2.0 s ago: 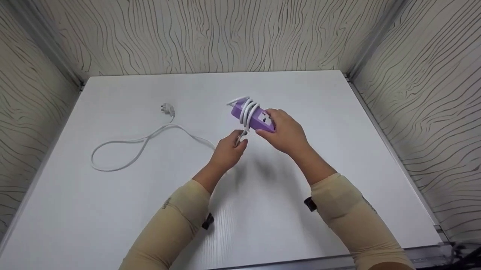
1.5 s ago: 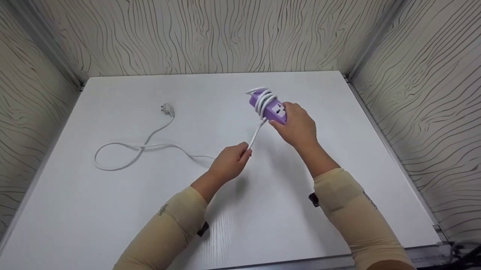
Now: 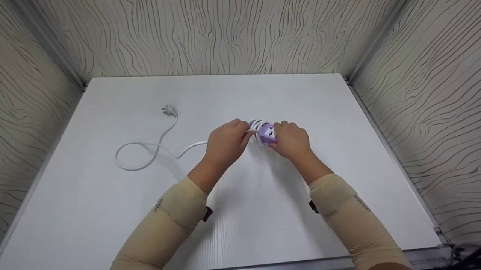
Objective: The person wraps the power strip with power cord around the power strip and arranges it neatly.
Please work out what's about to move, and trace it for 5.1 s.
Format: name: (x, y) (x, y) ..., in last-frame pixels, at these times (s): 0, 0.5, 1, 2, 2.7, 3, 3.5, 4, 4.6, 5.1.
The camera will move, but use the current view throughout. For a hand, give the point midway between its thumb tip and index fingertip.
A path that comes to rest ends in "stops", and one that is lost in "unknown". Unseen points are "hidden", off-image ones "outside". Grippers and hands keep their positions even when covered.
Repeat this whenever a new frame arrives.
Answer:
purple power strip with white cord: (262, 132) (256, 149) (254, 162) (254, 149) (251, 127) (256, 113) (265, 101) (269, 101) (269, 104) (270, 107)
left hand: (256, 138) (244, 130) (243, 130) (238, 135) (238, 143) (227, 146) (225, 153) (229, 147) (236, 148) (241, 151)
right hand: (279, 144) (271, 156) (266, 167) (266, 155) (261, 135) (267, 123) (276, 114) (280, 115) (281, 117) (283, 118)

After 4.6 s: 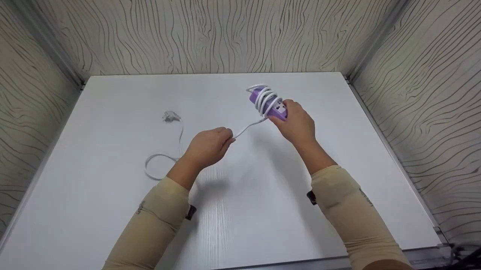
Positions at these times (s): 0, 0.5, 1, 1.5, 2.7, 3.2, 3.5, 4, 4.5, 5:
purple power strip with white cord: (270, 103) (271, 106) (273, 106) (285, 100) (286, 115) (286, 113) (286, 109) (284, 105) (284, 106) (276, 113)
left hand: (237, 148) (242, 151) (240, 149) (231, 151) (208, 146) (211, 143) (211, 137) (221, 144) (228, 153) (235, 143)
right hand: (282, 117) (284, 118) (286, 118) (296, 115) (299, 129) (297, 127) (298, 123) (296, 119) (295, 121) (288, 127)

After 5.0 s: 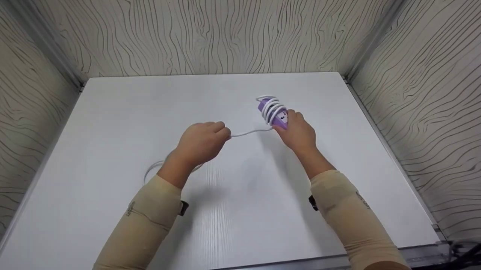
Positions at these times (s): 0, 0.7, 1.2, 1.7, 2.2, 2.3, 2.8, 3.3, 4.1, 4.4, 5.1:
purple power strip with white cord: (274, 113) (254, 136) (253, 148) (253, 142) (255, 121) (255, 118) (270, 103) (270, 106) (273, 110) (266, 112) (254, 116)
left hand: (234, 143) (238, 121) (237, 115) (236, 117) (237, 130) (237, 130) (203, 130) (181, 136) (188, 108) (201, 118) (253, 124)
right hand: (286, 127) (268, 144) (266, 151) (263, 147) (267, 130) (267, 126) (281, 112) (282, 114) (284, 117) (278, 120) (266, 124)

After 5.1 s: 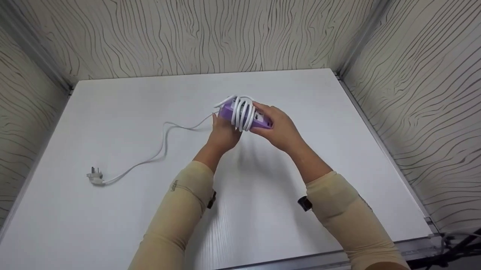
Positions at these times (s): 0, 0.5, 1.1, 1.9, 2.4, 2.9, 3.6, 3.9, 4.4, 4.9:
purple power strip with white cord: (245, 115) (244, 116) (249, 104) (253, 104) (250, 106) (262, 108) (254, 142) (247, 147) (249, 154) (247, 153)
left hand: (245, 123) (241, 119) (245, 127) (254, 134) (253, 137) (252, 146) (250, 144) (246, 144) (247, 145) (244, 139)
right hand: (257, 122) (256, 123) (263, 118) (265, 117) (265, 118) (277, 121) (262, 146) (260, 150) (262, 158) (262, 156)

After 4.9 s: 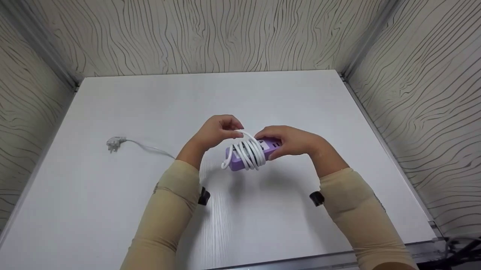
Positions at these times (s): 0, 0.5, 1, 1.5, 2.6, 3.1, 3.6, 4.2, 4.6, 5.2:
purple power strip with white cord: (252, 153) (247, 140) (248, 123) (257, 101) (289, 90) (288, 95) (273, 113) (260, 131) (252, 145) (246, 161)
left hand: (248, 139) (246, 141) (248, 141) (242, 144) (231, 147) (233, 152) (227, 133) (229, 123) (229, 117) (219, 114)
right hand: (266, 156) (261, 146) (262, 130) (273, 113) (301, 106) (301, 110) (290, 125) (278, 138) (269, 150) (261, 161)

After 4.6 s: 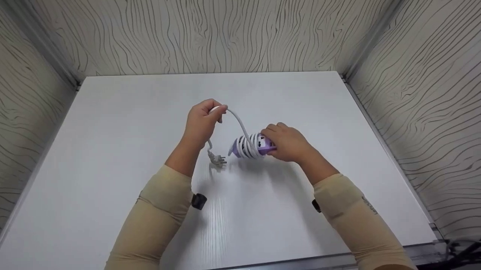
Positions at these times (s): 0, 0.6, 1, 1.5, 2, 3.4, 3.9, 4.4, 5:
purple power strip with white cord: (254, 146) (248, 161) (247, 161) (245, 141) (246, 115) (263, 96) (263, 99) (270, 94) (273, 104)
left hand: (231, 117) (221, 114) (220, 117) (227, 119) (236, 131) (244, 146) (245, 147) (251, 152) (245, 146)
right hand: (270, 151) (262, 161) (263, 161) (262, 145) (261, 124) (281, 108) (283, 112) (286, 111) (291, 117)

